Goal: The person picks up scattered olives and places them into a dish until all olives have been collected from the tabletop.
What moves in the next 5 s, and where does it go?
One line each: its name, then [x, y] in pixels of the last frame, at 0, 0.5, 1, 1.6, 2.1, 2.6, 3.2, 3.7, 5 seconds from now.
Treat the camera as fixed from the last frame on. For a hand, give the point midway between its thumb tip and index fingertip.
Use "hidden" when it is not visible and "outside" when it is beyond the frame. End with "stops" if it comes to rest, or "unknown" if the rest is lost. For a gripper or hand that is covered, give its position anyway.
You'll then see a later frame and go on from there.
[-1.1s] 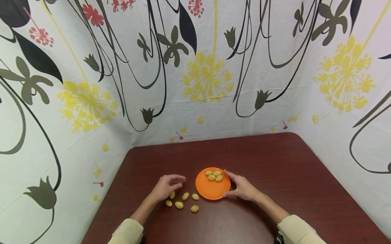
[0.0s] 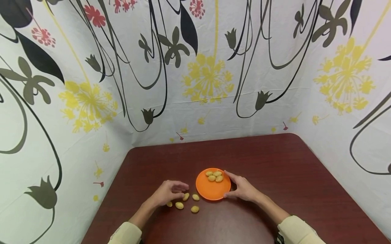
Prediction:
yellow-green olive: [186, 197] [186, 197] [186, 197] [186, 197] [187, 194] [190, 187] [197, 180] [201, 178] [205, 177]
left hand: [190, 192] [192, 195] [191, 196] [191, 196] [191, 194] [196, 186] [203, 179] [206, 177] [209, 175]

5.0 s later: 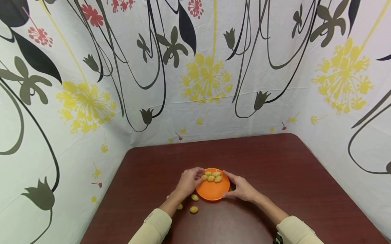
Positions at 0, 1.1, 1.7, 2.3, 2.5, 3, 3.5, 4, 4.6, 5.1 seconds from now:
left hand: [208, 175] [208, 177] [208, 176] [203, 174] [199, 174] [194, 180] [195, 187] [195, 191] [196, 193] [198, 195]

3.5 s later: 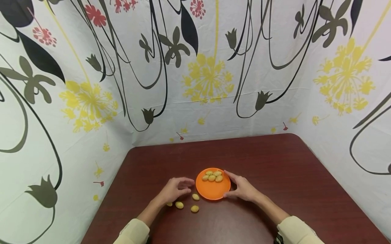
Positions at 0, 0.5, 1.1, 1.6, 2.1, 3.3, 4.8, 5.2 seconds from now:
yellow-green olive: [195, 197] [195, 197] [195, 197] [195, 197] [196, 197] [196, 198] [197, 184] [198, 182]
left hand: [196, 186] [196, 191] [197, 193] [199, 194] [200, 195] [199, 196] [202, 183] [203, 181]

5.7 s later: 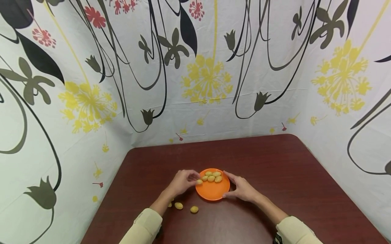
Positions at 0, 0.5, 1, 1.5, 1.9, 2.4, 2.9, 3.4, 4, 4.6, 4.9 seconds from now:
left hand: [204, 181] [204, 180] [205, 180] [204, 180] [203, 180] [198, 181] [198, 186] [199, 198] [199, 205] [200, 208] [200, 209]

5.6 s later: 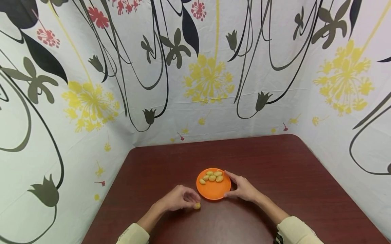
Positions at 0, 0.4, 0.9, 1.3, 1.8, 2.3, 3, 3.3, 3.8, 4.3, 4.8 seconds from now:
yellow-green olive: [197, 205] [199, 202] [200, 196] [203, 189] [206, 184] stops
left hand: [202, 204] [203, 200] [205, 194] [207, 187] [210, 182] [212, 181] [213, 181] [213, 180] [211, 178] [204, 173] [198, 172]

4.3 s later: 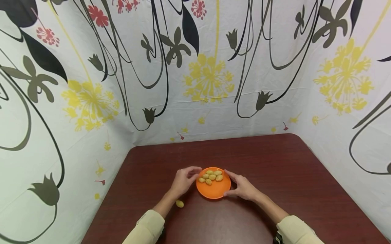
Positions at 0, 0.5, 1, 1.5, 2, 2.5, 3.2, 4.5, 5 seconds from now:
yellow-green olive: [180, 203] [180, 203] [180, 203] [180, 203] [180, 203] [180, 203] [181, 204] [184, 194] [193, 190]
left hand: [204, 172] [198, 172] [194, 175] [189, 181] [186, 187] [184, 194] [184, 200] [189, 193] [197, 188]

